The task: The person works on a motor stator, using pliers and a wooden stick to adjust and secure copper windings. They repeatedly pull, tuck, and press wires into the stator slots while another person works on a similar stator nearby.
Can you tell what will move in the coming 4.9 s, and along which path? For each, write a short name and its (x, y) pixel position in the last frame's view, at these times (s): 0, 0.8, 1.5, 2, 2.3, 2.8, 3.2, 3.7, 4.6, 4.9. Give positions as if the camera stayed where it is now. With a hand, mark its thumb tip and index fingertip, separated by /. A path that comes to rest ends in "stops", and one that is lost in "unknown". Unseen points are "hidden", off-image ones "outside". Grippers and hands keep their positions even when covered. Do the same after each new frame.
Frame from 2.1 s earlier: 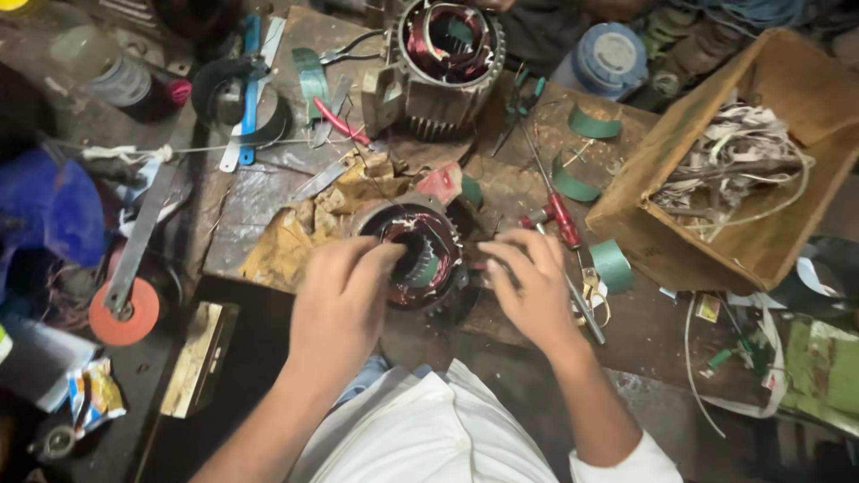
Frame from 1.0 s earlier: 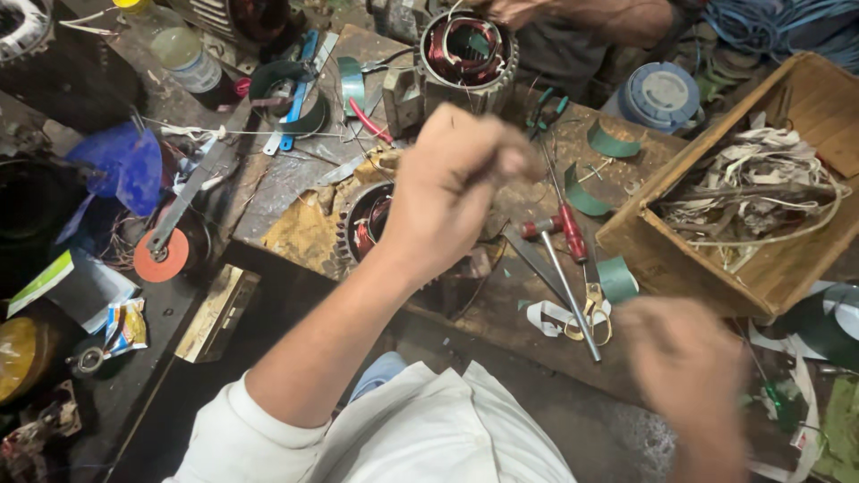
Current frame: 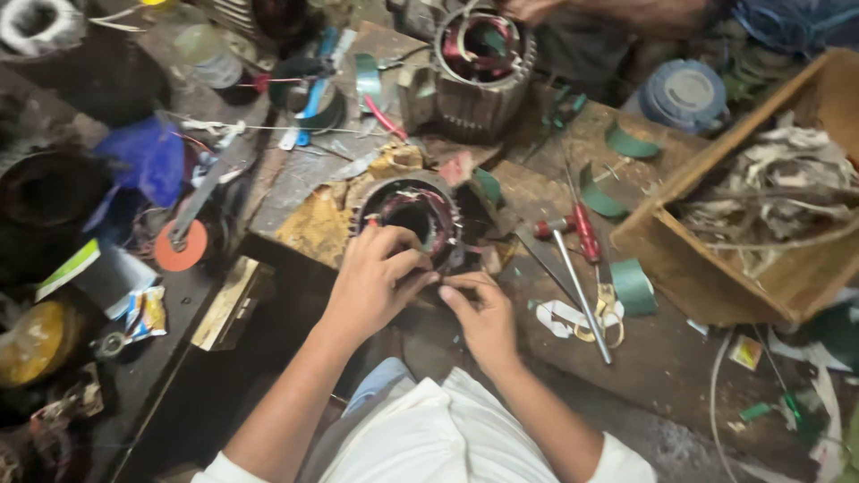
long white insulation sleeve: (289, 129) (289, 129) (289, 129) (289, 129) (289, 129) (289, 129) (289, 129) (274, 114) (319, 121) (354, 196)
left hand: (431, 281)/(423, 266) (432, 279)/(411, 268) (428, 308)/(416, 309) (431, 315)/(418, 309) (400, 313)/(388, 303) (342, 277)/(333, 268) (235, 190)/(237, 190) (298, 71)/(298, 58) (166, 141)/(166, 136) (144, 146)/(125, 121)
right hand: (444, 293)/(446, 283) (610, 331)/(611, 325) (789, 368)/(807, 365) (774, 211)/(768, 199) (705, 199)/(720, 175) (631, 145)/(673, 108) (593, 171)/(619, 167) (531, 230)/(548, 232) (172, 132)/(184, 115) (227, 114)/(229, 98)

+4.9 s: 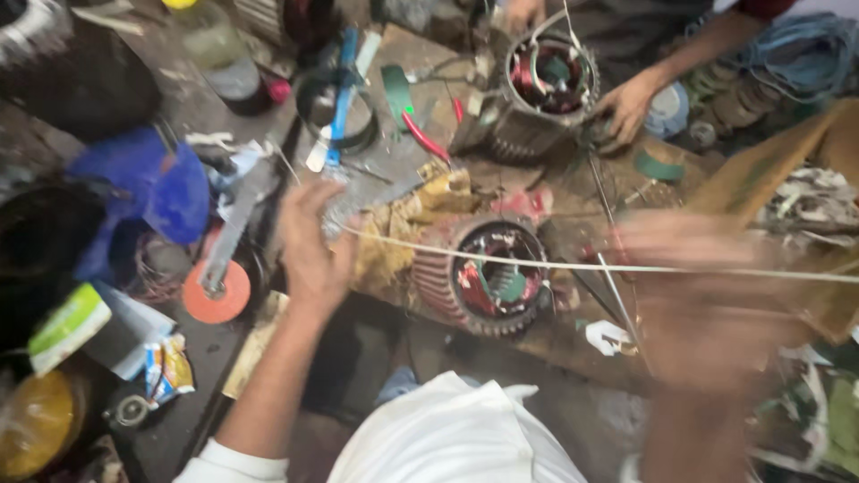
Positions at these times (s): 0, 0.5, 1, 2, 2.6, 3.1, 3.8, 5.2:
brass-handled scissors: (644, 307) (644, 307) (644, 307) (633, 314) (646, 335) (630, 332) (627, 276) (627, 276)
long white insulation sleeve: (550, 264) (672, 391) (604, 355) (611, 210) (657, 227) (675, 230) (640, 116) (640, 116)
short white sleeve piece: hidden hidden hidden hidden hidden hidden (793, 352) (816, 430)
left hand: (351, 227)/(333, 200) (471, 350)/(476, 331) (504, 352)/(498, 341) (716, 300)/(713, 299) (714, 314)/(710, 312) (710, 332)/(697, 328) (709, 395)/(742, 367) (674, 402)/(740, 373)
right hand: (631, 259)/(628, 239) (706, 375)/(718, 348) (528, 339)/(525, 315) (717, 353)/(726, 345) (734, 400)/(727, 401) (719, 394)/(716, 401) (781, 365)/(752, 361) (756, 405)/(759, 388)

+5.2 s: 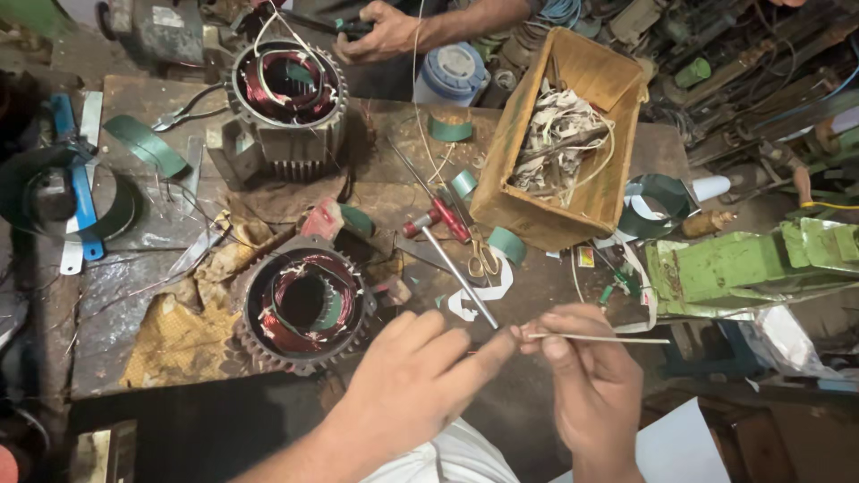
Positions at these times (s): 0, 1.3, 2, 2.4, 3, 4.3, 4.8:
short white sleeve piece: (597, 338) (567, 343) (443, 378) (309, 356) (301, 315) stops
left hand: (476, 382)/(507, 332) (428, 366)/(413, 346) (390, 408)/(393, 384) (283, 361)/(275, 356) (306, 385)/(281, 364) unknown
right hand: (549, 341)/(546, 323) (504, 355)/(510, 342) (477, 393)/(470, 375) (454, 481)/(432, 470) (415, 357)/(408, 329) (574, 269)/(573, 263) (612, 272)/(611, 266)

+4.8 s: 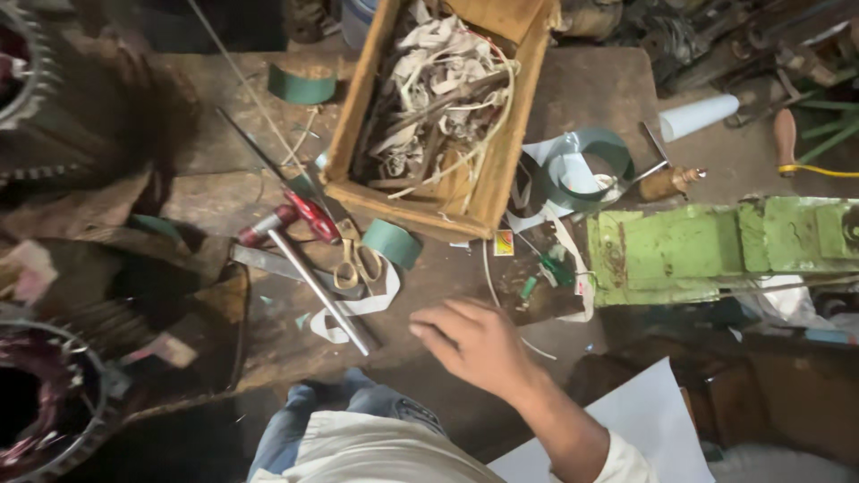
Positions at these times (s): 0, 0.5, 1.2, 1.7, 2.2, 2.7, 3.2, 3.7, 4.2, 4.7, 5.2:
brass-handled scissors: (345, 231) (345, 231) (345, 231) (345, 231) (345, 231) (345, 231) (351, 228) (365, 249) (367, 306) (359, 240) (322, 230)
wooden box of scraps: (436, 107) (436, 107) (470, 117) (472, 115) (478, 110) (470, 106) stops
short cream sleeve piece: hidden hidden hidden hidden hidden (480, 202) (220, 330) (264, 293) (275, 300) (200, 348) (92, 419)
curved green insulation paper strip: (391, 243) (391, 243) (391, 243) (391, 243) (391, 243) (391, 243) (391, 243) (402, 258) (416, 305) stops
right hand: (424, 331)/(426, 320) (466, 264)/(474, 240) (442, 294)/(441, 261) (423, 174)/(405, 159) (429, 155)/(421, 148) (481, 243)/(475, 222) (303, 319)/(314, 303) (308, 325)/(311, 331) (340, 427)/(345, 429) (321, 352)/(302, 312) (43, 467)/(3, 457)

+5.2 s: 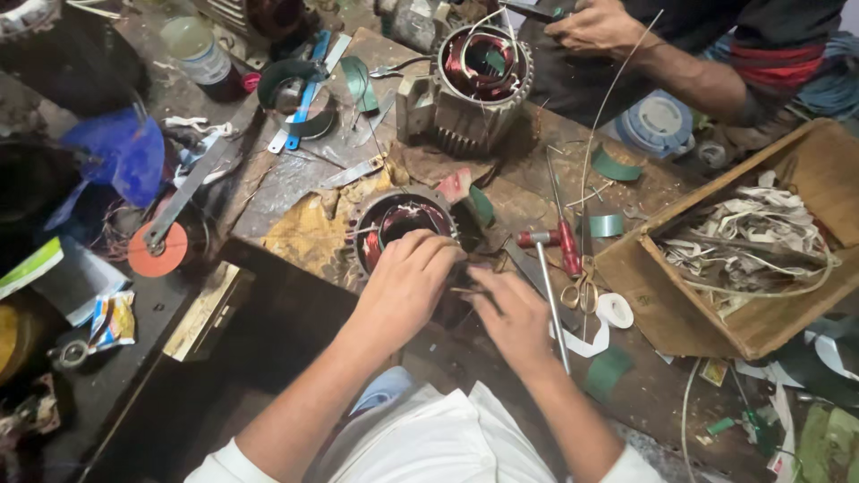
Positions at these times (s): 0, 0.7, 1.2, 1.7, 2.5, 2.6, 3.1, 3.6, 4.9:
red-footed motor stator with copper windings: (405, 239) (405, 239) (405, 239) (405, 239) (405, 239) (405, 239) (405, 239) (375, 244) (423, 250)
short cream sleeve piece: (463, 290) (519, 326) (583, 368) (582, 370) (447, 287) (429, 277) (432, 269) stops
left hand: (449, 288)/(462, 254) (422, 268)/(428, 255) (441, 296)/(438, 292) (436, 289)/(435, 282) (374, 272)/(394, 235) (371, 286)/(396, 250) (355, 295)/(346, 274) (349, 294)/(321, 184) (381, 360)/(339, 325)
right hand: (477, 295)/(478, 276) (714, 376)/(732, 367) (524, 336)/(543, 323) (518, 331)/(538, 321) (411, 289)/(435, 257) (412, 308)/(426, 285) (433, 306)/(467, 268) (446, 265)/(467, 226) (630, 363)/(629, 353)

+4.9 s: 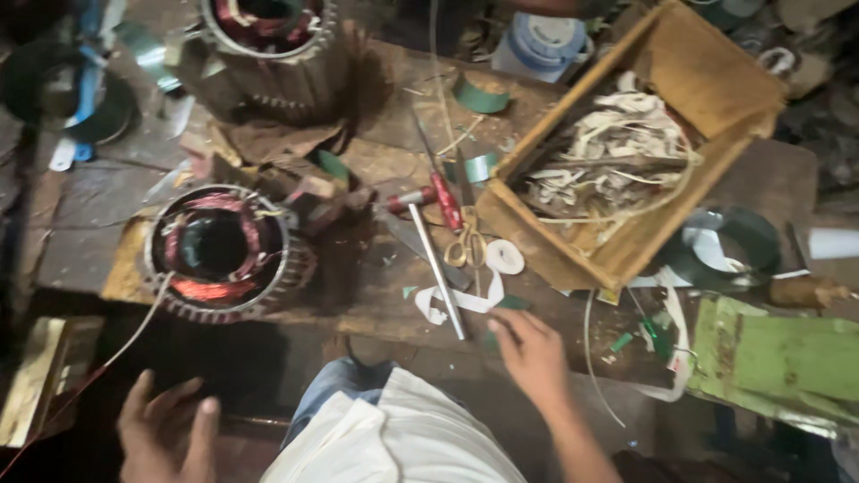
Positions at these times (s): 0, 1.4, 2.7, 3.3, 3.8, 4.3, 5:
brass-handled scissors: (467, 219) (473, 324) (555, 283) (565, 278) (488, 275) (463, 213) (463, 213)
short thick cream sleeve piece: hidden hidden (607, 228) (590, 219) (497, 284) (392, 358) (286, 372)
left hand: (210, 401)/(141, 378) (572, 237)/(563, 227) (578, 232)/(581, 220) (560, 215)/(560, 205) (446, 320)/(440, 319) (321, 383)/(319, 367) (153, 415)/(136, 406)
right hand: (496, 323)/(497, 312) (494, 373)/(485, 382) (603, 348)/(547, 349) (576, 334)/(568, 349) (494, 324)/(494, 322) (398, 358)/(389, 349) (269, 389)/(276, 359)

